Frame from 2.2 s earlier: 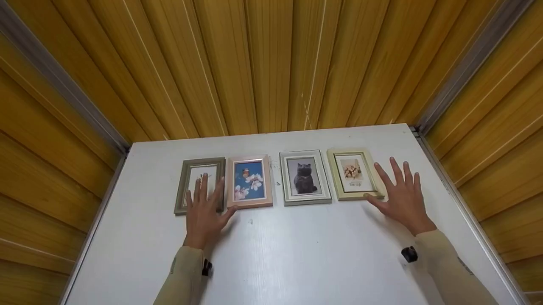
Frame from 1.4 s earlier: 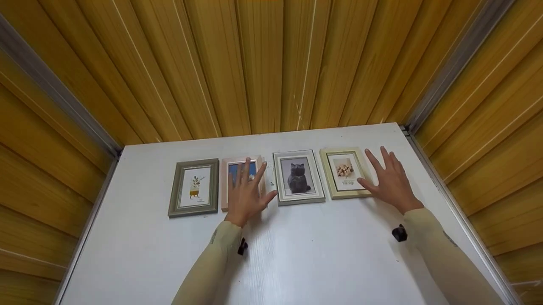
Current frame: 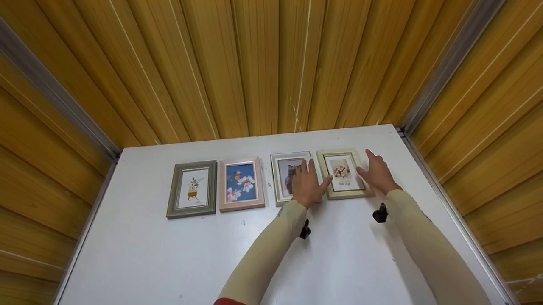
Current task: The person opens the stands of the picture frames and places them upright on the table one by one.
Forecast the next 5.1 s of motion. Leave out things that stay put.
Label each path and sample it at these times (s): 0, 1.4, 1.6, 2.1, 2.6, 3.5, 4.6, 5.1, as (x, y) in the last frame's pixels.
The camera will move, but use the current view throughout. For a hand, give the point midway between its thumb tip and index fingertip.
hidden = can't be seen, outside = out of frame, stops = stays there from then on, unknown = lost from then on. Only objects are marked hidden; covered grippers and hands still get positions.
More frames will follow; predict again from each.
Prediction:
cream picture frame with floral print: (342, 174) (343, 174) (342, 173) (342, 173) (343, 173) (344, 161) (345, 153) (345, 154)
left hand: (325, 170) (338, 183) (337, 184) (337, 185) (337, 185) (334, 170) (330, 164) (329, 165)
right hand: (367, 161) (367, 176) (367, 177) (367, 178) (367, 178) (369, 165) (370, 157) (369, 158)

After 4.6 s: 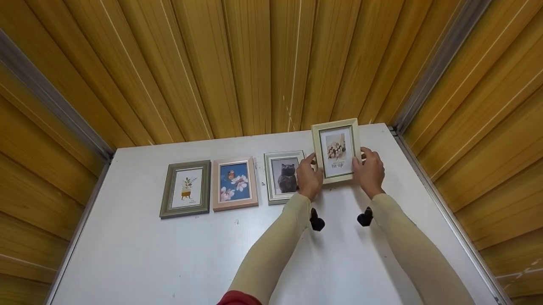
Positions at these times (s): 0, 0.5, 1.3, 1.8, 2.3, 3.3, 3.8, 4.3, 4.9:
left hand: (323, 163) (322, 164) (323, 164) (328, 164) (335, 163) stops
right hand: (362, 155) (361, 157) (360, 155) (359, 153) (354, 155) (349, 131) (327, 122) stops

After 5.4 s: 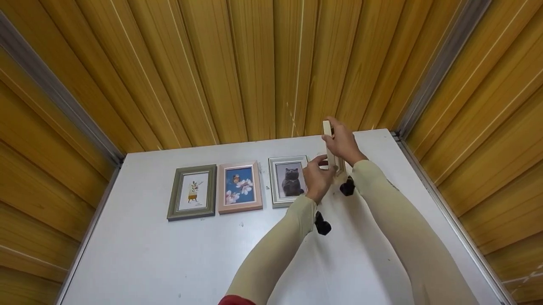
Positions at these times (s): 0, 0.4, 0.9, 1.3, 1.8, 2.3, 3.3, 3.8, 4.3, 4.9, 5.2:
left hand: (338, 164) (340, 165) (342, 168) (343, 173) (344, 174) (343, 173) (327, 170) (327, 171) (336, 156) (347, 164) (347, 169)
right hand: (329, 129) (331, 129) (334, 131) (336, 134) stops

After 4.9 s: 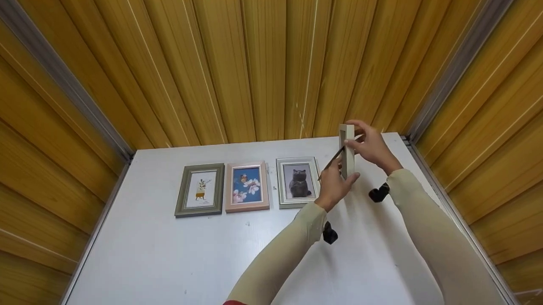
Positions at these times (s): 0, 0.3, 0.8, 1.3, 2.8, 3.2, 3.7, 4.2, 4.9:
cream picture frame with floral print: (348, 153) (347, 154) (345, 156) (347, 156) (356, 160) (356, 159) (353, 160) (352, 163) (354, 167)
left hand: (356, 167) (356, 172) (353, 177) (354, 176) (343, 172) (342, 161) (341, 163) (341, 167) (342, 170)
right hand: (350, 135) (349, 136) (346, 139) (348, 138) (376, 149) (377, 149) (375, 150) (375, 154) (375, 158)

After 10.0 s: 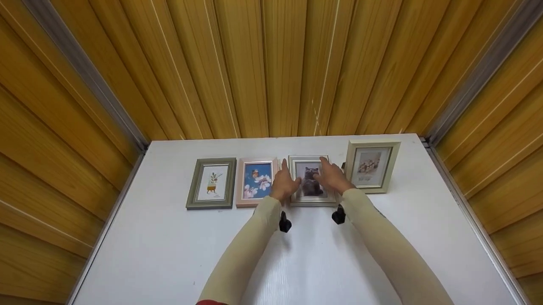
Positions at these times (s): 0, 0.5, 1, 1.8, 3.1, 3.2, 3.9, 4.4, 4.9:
silver-white picture frame with cat photo: (311, 180) (311, 180) (310, 180) (310, 180) (306, 159) (306, 158) (306, 152) stops
left hand: (296, 171) (301, 184) (297, 184) (296, 183) (292, 168) (292, 168) (293, 163) (299, 163) (301, 163)
right hand: (322, 168) (325, 175) (328, 187) (326, 182) (324, 160) (324, 160) (325, 150) stops

